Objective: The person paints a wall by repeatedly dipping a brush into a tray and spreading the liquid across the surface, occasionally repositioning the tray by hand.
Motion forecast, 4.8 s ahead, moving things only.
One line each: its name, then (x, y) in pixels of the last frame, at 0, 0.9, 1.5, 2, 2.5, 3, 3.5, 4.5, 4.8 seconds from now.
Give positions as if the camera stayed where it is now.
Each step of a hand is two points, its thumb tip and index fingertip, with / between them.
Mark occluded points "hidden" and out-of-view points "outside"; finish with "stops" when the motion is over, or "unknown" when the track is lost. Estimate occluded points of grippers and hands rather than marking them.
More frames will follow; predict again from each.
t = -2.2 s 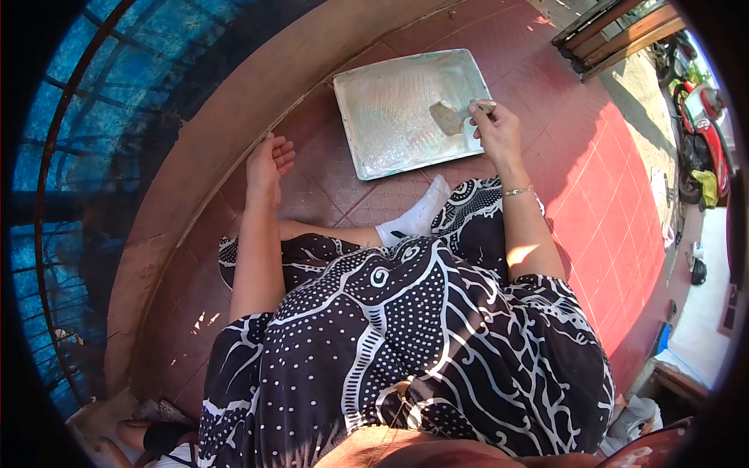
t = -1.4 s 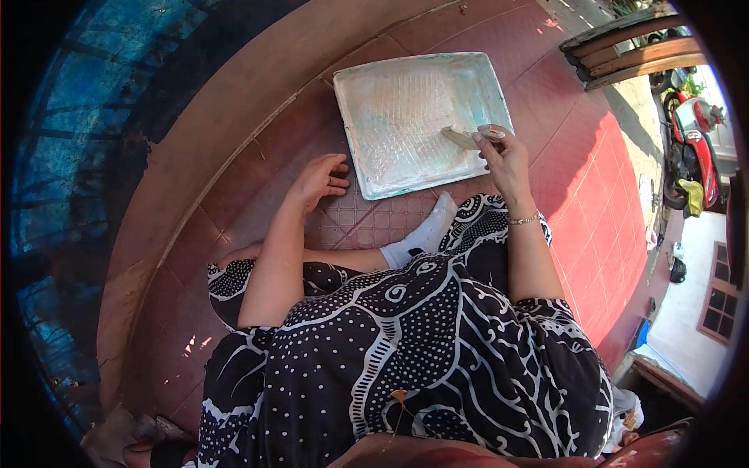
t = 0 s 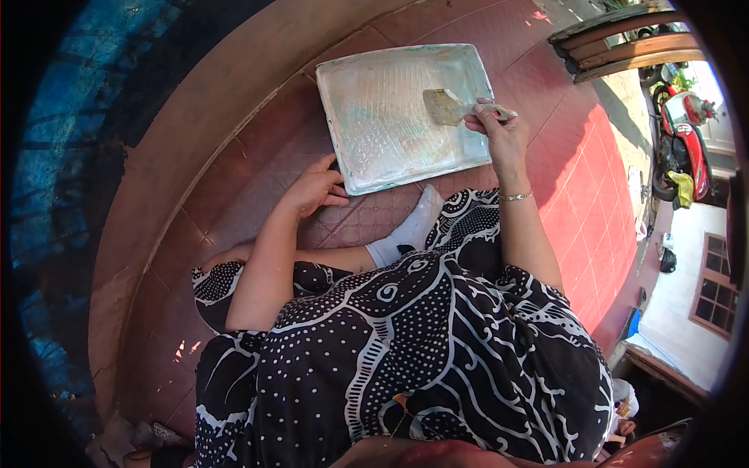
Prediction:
white paint tray: (405, 117) (405, 113) (407, 108) (463, 92) (486, 91) stops
paintbrush: (461, 110) (392, 62) (433, 118) (496, 111) (487, 123) (488, 108) (326, 54) (310, 69) (286, 64)
left hand: (342, 173)/(344, 155) (344, 174)/(342, 144) (343, 173)/(333, 140) (408, 147)/(401, 110) (367, 153)/(352, 131) (339, 154)/(339, 148) (321, 131)/(316, 125) (334, 136)/(326, 127) (326, 136)/(319, 130)
right hand: (478, 103)/(477, 97) (398, 65)/(396, 56) (446, 128)/(444, 117) (511, 113)/(513, 107) (514, 129)/(513, 128) (495, 131)/(503, 116) (344, 56)/(352, 45) (327, 64)/(333, 56) (304, 66)/(313, 54)

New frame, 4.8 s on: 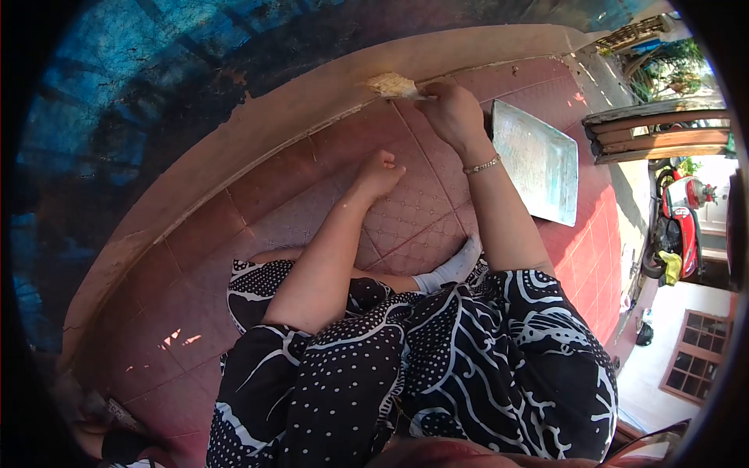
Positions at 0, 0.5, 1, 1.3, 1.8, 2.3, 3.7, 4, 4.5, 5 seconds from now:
paintbrush: (404, 89) (376, 108) (386, 107) (419, 78) (407, 89) (381, 111) (479, 75) (531, 66) (512, 62) (392, 96)
left hand: (403, 167)/(392, 158) (405, 180)/(396, 169) (408, 182)/(399, 170) (413, 180)/(403, 171) (412, 179)/(402, 171) (415, 179)/(406, 168) (406, 193)/(397, 184) (411, 199)/(407, 190) (419, 208)/(413, 198) (420, 210)/(415, 199)
right hand: (423, 99)/(429, 90) (399, 118)/(401, 108) (407, 115)/(410, 106) (441, 97)/(445, 89) (424, 103)/(428, 96) (407, 107)/(408, 107) (490, 79)/(494, 76) (541, 69)/(541, 69) (522, 61)/(521, 63) (411, 98)/(410, 98)

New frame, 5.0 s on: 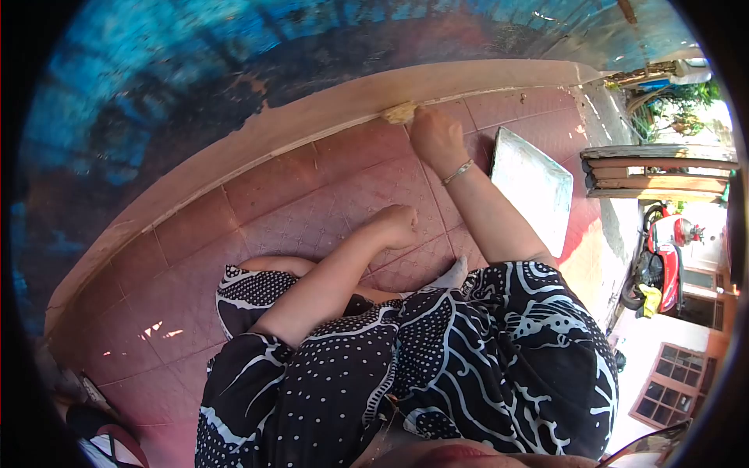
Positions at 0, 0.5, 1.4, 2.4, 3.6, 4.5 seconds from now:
paintbrush: (403, 113) (151, 236) (329, 139) (556, 92) (414, 126) (368, 141)
right hand: (422, 119)/(421, 117) (175, 247)/(175, 238) (354, 137)/(352, 131) (559, 96)/(561, 97) (432, 159)/(429, 139) (398, 174)/(391, 152)

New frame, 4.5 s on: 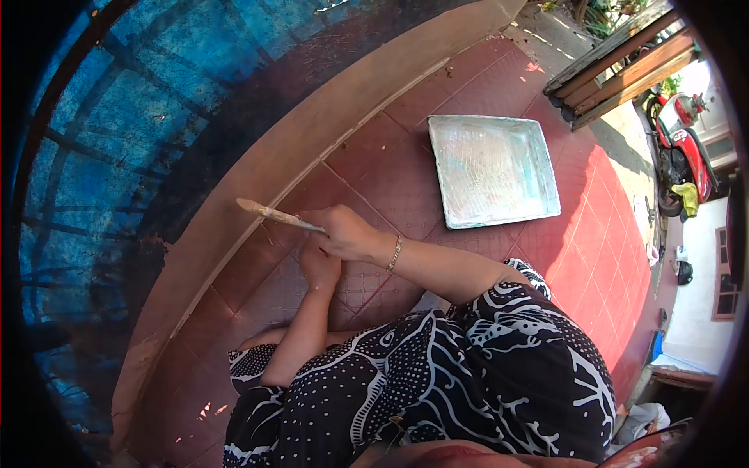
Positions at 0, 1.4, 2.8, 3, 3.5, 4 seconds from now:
paintbrush: (276, 215) (302, 195) (477, 194) (502, 222) stops
left hand: (332, 235)/(328, 231) (338, 232)/(333, 230) (364, 253)/(364, 243) (379, 267)/(380, 258) (377, 332)/(366, 301) (382, 277)/(370, 265)
right hand: (315, 230)/(303, 213) (329, 218)/(319, 193) (466, 235)/(475, 209) (350, 314)/(360, 253) (412, 248)/(430, 207) (573, 195)/(564, 203)

